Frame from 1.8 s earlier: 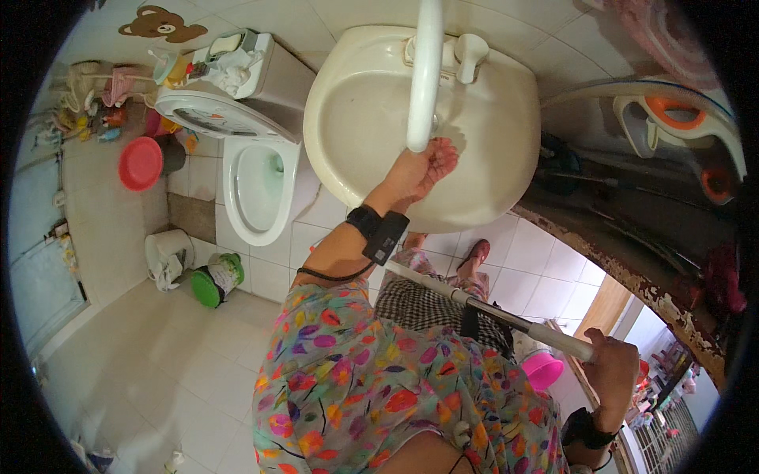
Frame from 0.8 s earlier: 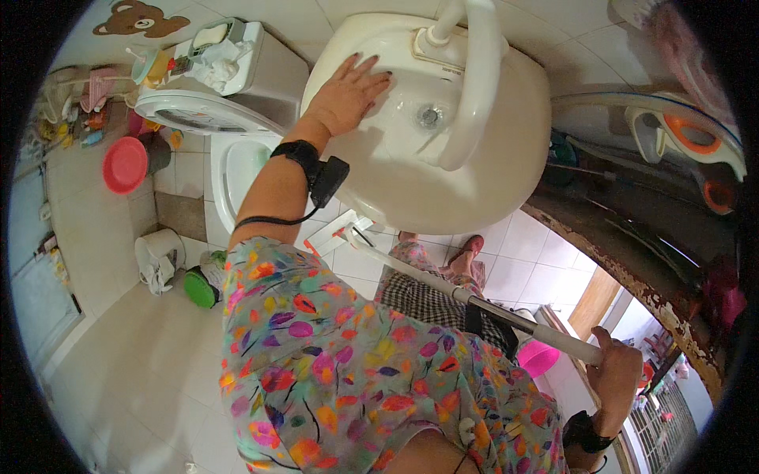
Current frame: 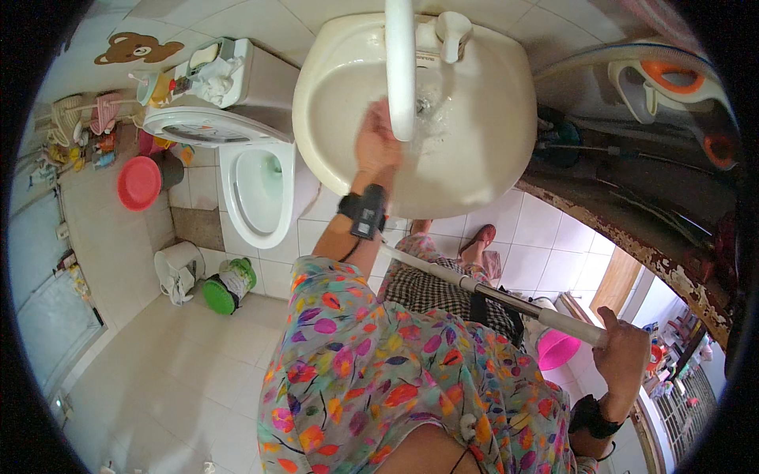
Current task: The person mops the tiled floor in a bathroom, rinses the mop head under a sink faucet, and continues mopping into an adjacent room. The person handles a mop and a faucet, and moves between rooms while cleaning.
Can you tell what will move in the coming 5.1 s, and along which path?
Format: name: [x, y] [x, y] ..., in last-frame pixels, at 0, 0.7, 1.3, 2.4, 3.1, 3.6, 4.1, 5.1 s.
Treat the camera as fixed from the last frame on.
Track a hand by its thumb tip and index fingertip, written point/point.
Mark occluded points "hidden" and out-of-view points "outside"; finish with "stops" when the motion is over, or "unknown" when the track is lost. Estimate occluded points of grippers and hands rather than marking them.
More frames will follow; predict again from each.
flat mop with white pole: [465, 283] [469, 286] [471, 288] [482, 296] [484, 295] [492, 291] [492, 280] [495, 279]
left hand: [375, 115]/[380, 111] [422, 123]/[433, 119] [406, 127]/[416, 122] [422, 177]/[402, 155] [449, 181]/[451, 182] [438, 215]/[459, 177] [482, 209]/[500, 195] [391, 136]/[393, 133]
right hand: [603, 345]/[606, 313] [602, 346]/[606, 313] [606, 344]/[607, 316] [603, 348]/[603, 321] [600, 337]/[601, 316] [596, 339]/[601, 318] [601, 330]/[607, 308] [601, 323]/[604, 300]

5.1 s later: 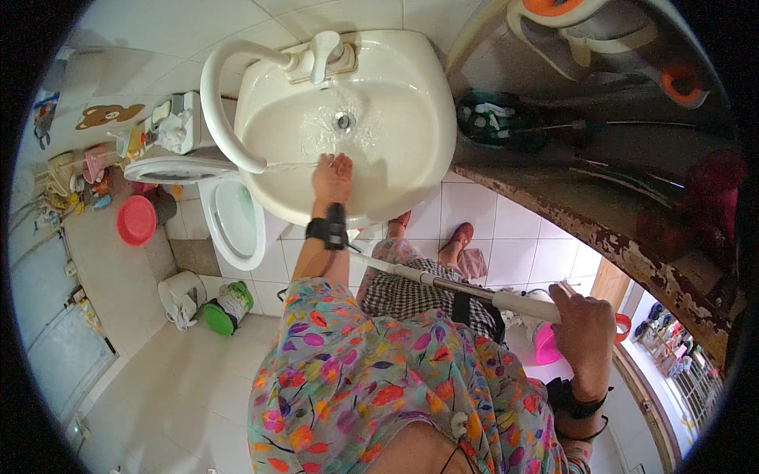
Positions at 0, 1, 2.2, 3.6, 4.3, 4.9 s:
flat mop with white pole: [427, 280] [426, 284] [411, 298] [397, 294] stops
left hand: [330, 154]/[333, 150] [383, 137]/[359, 126] [317, 134]/[323, 125] [383, 175]/[384, 176] [277, 139]/[247, 144] [337, 144]/[344, 138]
right hand: [560, 318]/[560, 292] [562, 332]/[563, 302] [554, 345]/[556, 310] [553, 349]/[553, 309] [554, 346]/[553, 309] [553, 339]/[553, 302]

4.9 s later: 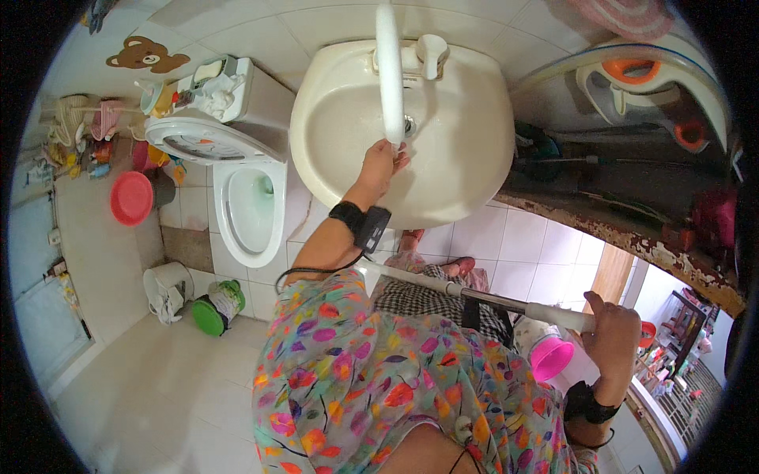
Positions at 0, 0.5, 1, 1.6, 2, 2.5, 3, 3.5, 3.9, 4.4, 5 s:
flat mop with white pole: [453, 289] [467, 297] [465, 297] [435, 299] [425, 305] [466, 309] [422, 310] [463, 357] [439, 337] [458, 362] [379, 337]
cream faucet lever handle: [432, 53] [432, 53] [392, 54] [328, 70] [328, 70] [328, 70] [328, 70] [328, 70] [328, 70] [328, 70] hidden
left hand: [395, 144]/[399, 140] [429, 122]/[420, 113] [394, 90]/[387, 63] [342, 159]/[337, 128] [378, 275]/[387, 295] [470, 290]/[477, 302] [421, 286]/[428, 297] [470, 345]/[466, 355] [444, 330]/[436, 334] [466, 360]/[466, 364] [384, 324]/[392, 326]
right hand: [591, 329]/[592, 297] [589, 319]/[586, 300] [559, 324]/[561, 303] [543, 325]/[539, 304] [555, 338]/[559, 329] [576, 409]/[593, 390] [493, 418]/[511, 408] outside [461, 459]/[455, 453] outside [496, 387]/[496, 370]

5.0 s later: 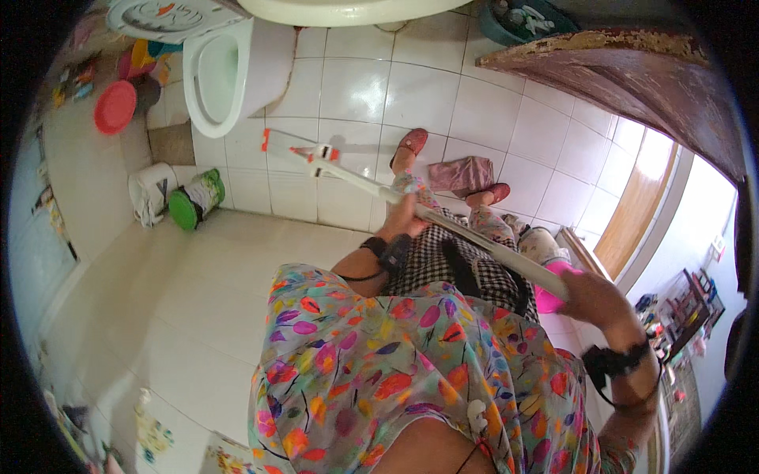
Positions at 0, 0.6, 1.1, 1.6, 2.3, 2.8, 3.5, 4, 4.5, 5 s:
flat mop with white pole: [415, 210] [542, 259] [576, 300] [556, 301] [603, 284] [641, 265] [697, 214] [652, 289] [653, 254] [643, 233]
left hand: [420, 195]/[428, 201] [534, 236]/[544, 249] [570, 288]/[563, 298] [550, 299]/[539, 298] [584, 279]/[574, 283] [625, 255]/[621, 259] [667, 176]/[666, 176] [631, 279]/[631, 279] [637, 245]/[636, 246] [618, 215]/[618, 215]
right hand: [562, 314]/[566, 289] [621, 385]/[632, 366] [554, 445]/[570, 433] [518, 434]/[525, 427] [562, 400]/[576, 384] [603, 372]/[618, 354] [677, 321]/[682, 308] [624, 407]/[630, 393] [641, 351]/[638, 341] [647, 357]/[634, 340]

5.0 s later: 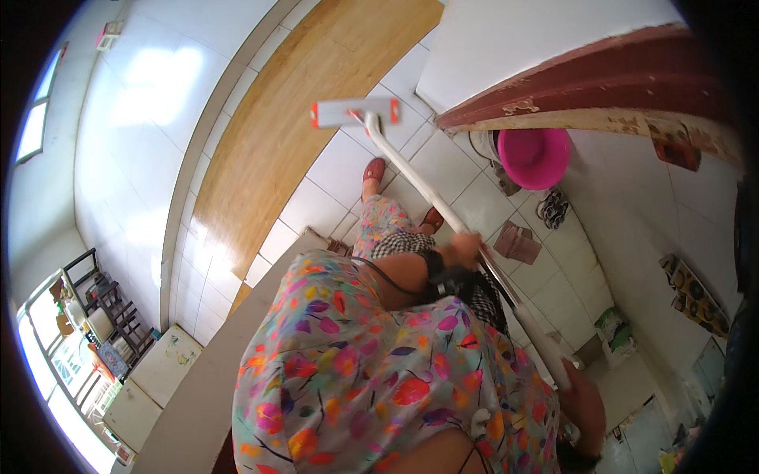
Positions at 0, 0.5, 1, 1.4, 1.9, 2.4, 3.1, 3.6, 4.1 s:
flat mop with white pole: [470, 242] [473, 224] [383, 134] [362, 96] [354, 118] [364, 2] [315, 69] [372, 37] outside
left hand: [479, 237]/[481, 243] [479, 229]/[479, 235] [399, 141]/[399, 145] [375, 130]/[383, 126] [382, 135]/[382, 143] [382, 25]/[378, 32] [329, 102]/[321, 108] [375, 62]/[366, 69] [466, 10]/[462, 11]
right hand: [559, 396]/[567, 358] [564, 371]/[572, 339] [464, 297]/[476, 260] [421, 242]/[443, 231] [324, 334]/[365, 304] [267, 77]/[293, 76] [122, 166]/[164, 168] [193, 69]/[226, 81] outside

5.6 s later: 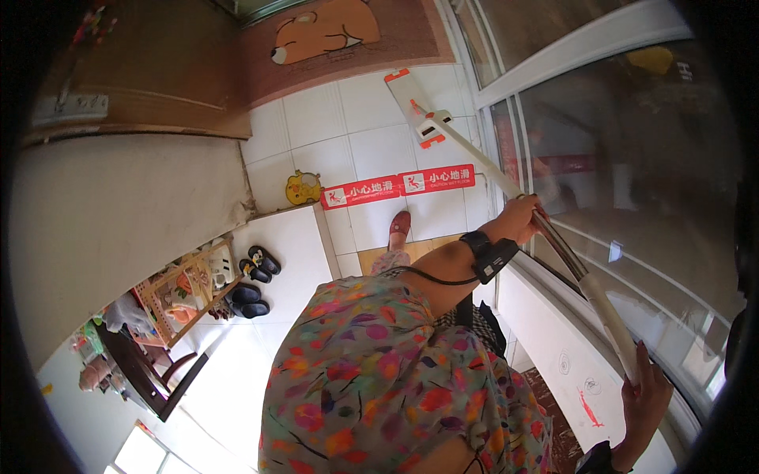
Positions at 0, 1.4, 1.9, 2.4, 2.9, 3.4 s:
flat mop with white pole: [530, 210] [375, 244] [536, 300] [454, 242] [425, 248] [458, 346]
left hand: [535, 196]/[537, 201] [376, 201]/[378, 216] [538, 269]/[535, 279] [465, 227]/[459, 237] [426, 222]/[425, 233] [462, 330]/[456, 337]
right hand: [634, 383]/[645, 341] [588, 340]/[559, 321] [629, 410]/[638, 391] [562, 374]/[566, 347] [505, 386]/[514, 359] [432, 460]/[450, 445]

